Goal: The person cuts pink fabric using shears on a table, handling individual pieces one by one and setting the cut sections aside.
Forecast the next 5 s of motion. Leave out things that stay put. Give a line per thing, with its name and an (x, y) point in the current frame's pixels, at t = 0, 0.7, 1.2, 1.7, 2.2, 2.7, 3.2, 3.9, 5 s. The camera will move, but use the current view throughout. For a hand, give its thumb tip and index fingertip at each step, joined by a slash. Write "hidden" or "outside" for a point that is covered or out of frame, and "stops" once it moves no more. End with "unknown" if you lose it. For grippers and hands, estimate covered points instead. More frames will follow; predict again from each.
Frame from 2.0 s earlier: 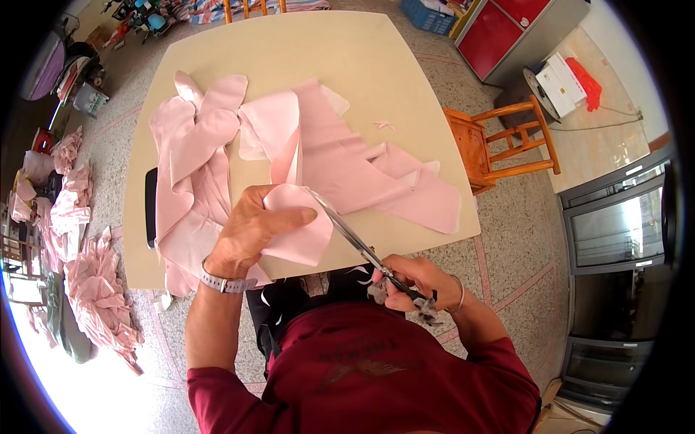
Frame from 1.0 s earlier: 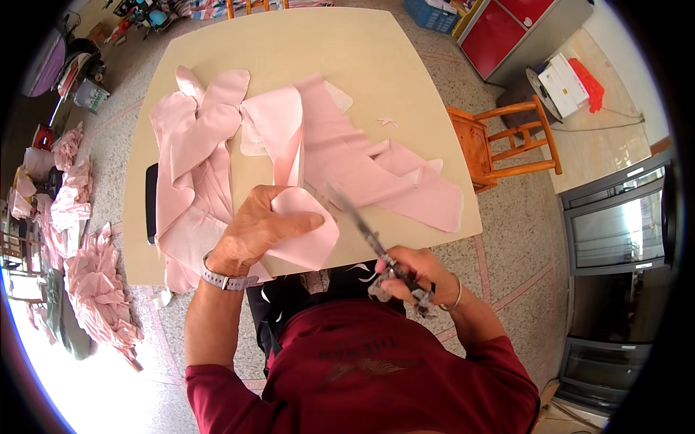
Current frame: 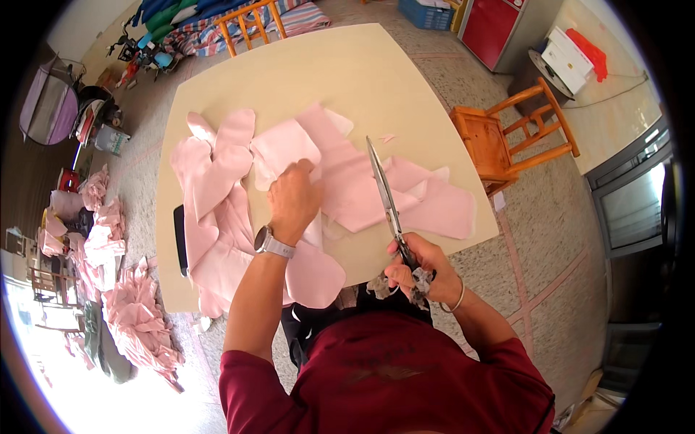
large metal shears: (392, 217) (351, 186) (353, 199) (378, 200) (369, 181) (377, 174) (379, 191) (399, 293) (403, 283)
pink fabric strip: (307, 228) (312, 220) (311, 239) (317, 245) (332, 264) (335, 259) (318, 254) (284, 240) (300, 253)
left hand: (320, 177)/(306, 165) (349, 280)/(364, 258) (268, 213)/(288, 202) (305, 244)/(305, 218) (338, 256)/(332, 232) (347, 279)/(345, 257) (325, 281)/(323, 267) (285, 263)/(288, 250) (298, 280)/(302, 270)
right hand: (390, 271)/(394, 256) (335, 222)/(342, 209) (343, 255)/(347, 228) (360, 256)/(370, 223) (351, 237)/(360, 210) (351, 228)/(364, 205) (356, 239)/(368, 215) (428, 330)/(415, 303) (431, 307)/(421, 292)

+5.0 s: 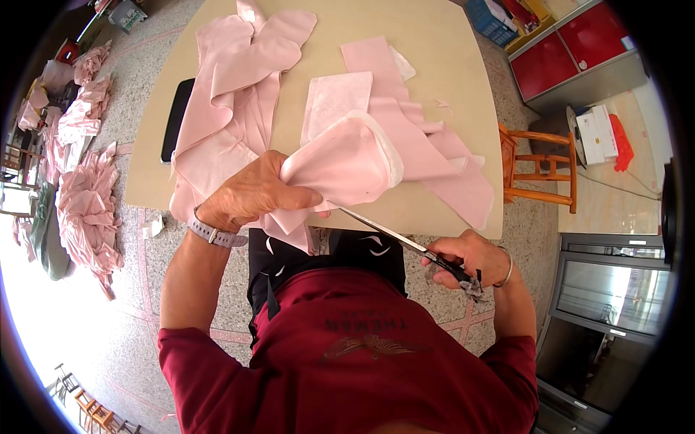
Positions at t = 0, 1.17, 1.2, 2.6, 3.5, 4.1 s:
large metal shears: (416, 247) (416, 250) (417, 250) (384, 229) (380, 234) (383, 236)
pink fabric strip: (331, 174) (321, 189) (318, 187) (333, 192) (323, 190) (315, 198)
left hand: (319, 203)/(322, 194) (335, 189)/(336, 165) (335, 187)/(337, 163) (329, 156)/(327, 153) (319, 155)/(320, 155) (317, 161)/(318, 160)
right hand: (437, 281)/(430, 263) (462, 275)/(447, 269) (460, 275)/(445, 269) (386, 293)/(384, 263) stops

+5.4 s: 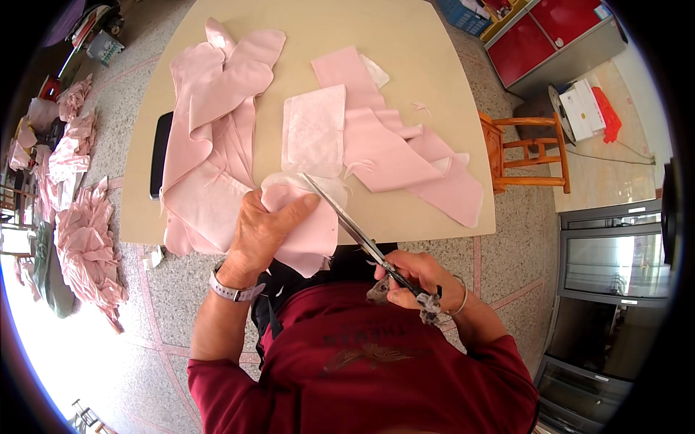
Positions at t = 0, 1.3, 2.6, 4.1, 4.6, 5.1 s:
large metal shears: (371, 250) (376, 258) (375, 261) (381, 266) stops
pink fabric strip: (304, 228) (300, 231) (308, 253) (317, 266) (320, 265) (316, 270)
left hand: (312, 200)/(308, 203) (303, 208)/(306, 204) (320, 238)/(329, 222) (323, 245)/(325, 236) (326, 244)/(325, 241) (326, 252)/(324, 244)
right hand: (389, 298)/(384, 279) (396, 309)/(389, 283) (399, 300)/(392, 283) (405, 309)/(395, 285) (399, 306)/(390, 280) (408, 302)/(396, 283)

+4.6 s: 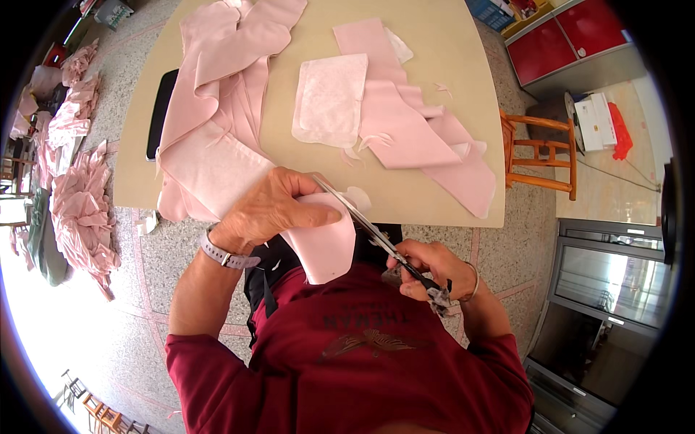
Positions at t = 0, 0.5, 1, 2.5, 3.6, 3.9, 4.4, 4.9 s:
large metal shears: (386, 245) (388, 246) (394, 251) (425, 150) (477, 190) (470, 187) (472, 154) (469, 125)
pink fabric strip: (323, 241) (318, 245) (313, 249) (363, 174) (210, 103) stops
pink fabric strip: (393, 128) (393, 128) (393, 128) (393, 128) (393, 128) (395, 126) (422, 119) (424, 148)
left hand: (333, 219)/(332, 215) (332, 227)/(330, 219) (328, 229)/(331, 218) (372, 194)/(373, 166) (294, 148)/(311, 125) (295, 135)/(304, 124) (286, 50)/(293, 49) (379, 168)/(375, 117)
right hand: (402, 291)/(394, 263) (411, 288)/(401, 267) (418, 287)/(410, 268) (389, 207)/(399, 179) (460, 233)/(463, 218) (455, 234)/(456, 218) (444, 212)/(461, 186) (435, 166)/(447, 141)

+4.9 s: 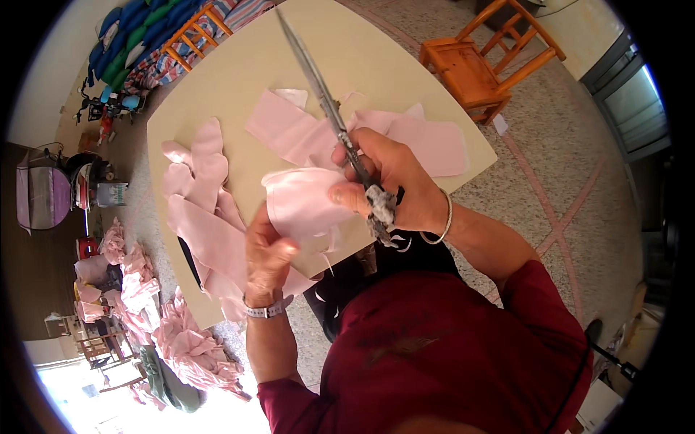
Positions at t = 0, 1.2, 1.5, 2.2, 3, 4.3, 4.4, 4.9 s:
large metal shears: (344, 139) (418, 251) (421, 248) (414, 244) (420, 241) (416, 232) (412, 228) (367, 242)
pink fabric strip: (309, 201) (290, 237) (304, 242) (307, 243) (308, 238) (279, 240) (280, 242) (305, 246)
left hand: (291, 239)/(288, 192) (284, 242)/(286, 230) (295, 253)/(299, 239) (300, 257)/(305, 242) (301, 255)/(306, 239) (262, 225)/(263, 212) (261, 227)/(264, 216) (284, 234)/(288, 225)
right hand: (336, 200)/(341, 166) (462, 291)/(441, 259) (460, 280)/(441, 255) (453, 265)/(436, 250) (454, 257)/(439, 246) (451, 270)/(435, 239) (444, 278)/(428, 244) (389, 295)/(383, 265)

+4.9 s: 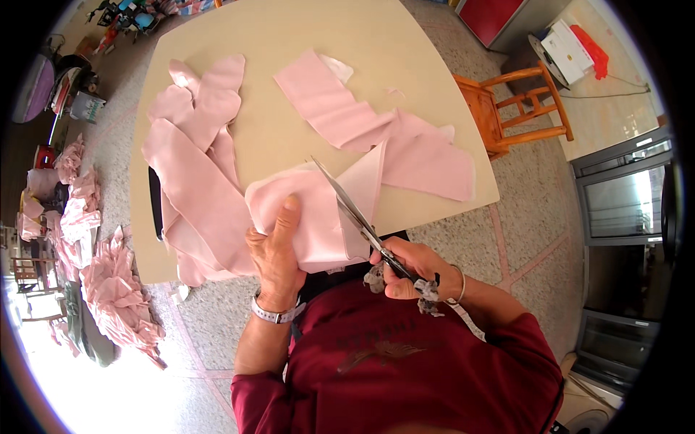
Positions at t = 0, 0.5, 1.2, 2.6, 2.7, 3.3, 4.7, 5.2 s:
large metal shears: (370, 235) (366, 234) (371, 241) (387, 247) (387, 248) (382, 243) (377, 238) (385, 246)
pink fabric strip: (309, 220) (314, 223) (308, 229) (300, 242) (300, 243) (312, 248) (312, 255) (306, 262)
left hand: (292, 200)/(292, 193) (297, 201)/(297, 191) (289, 203)/(290, 194) (291, 209)/(297, 206) (294, 210)/(299, 207) (315, 221)/(320, 210) (320, 222)/(329, 210) (321, 233)/(332, 212)
right hand: (383, 294)/(377, 263) (377, 291)/(375, 265) (393, 287)/(383, 271) (414, 295)/(403, 272) (413, 296)/(402, 273) (405, 287)/(396, 266) (405, 283)/(394, 260) (414, 280)/(402, 264)

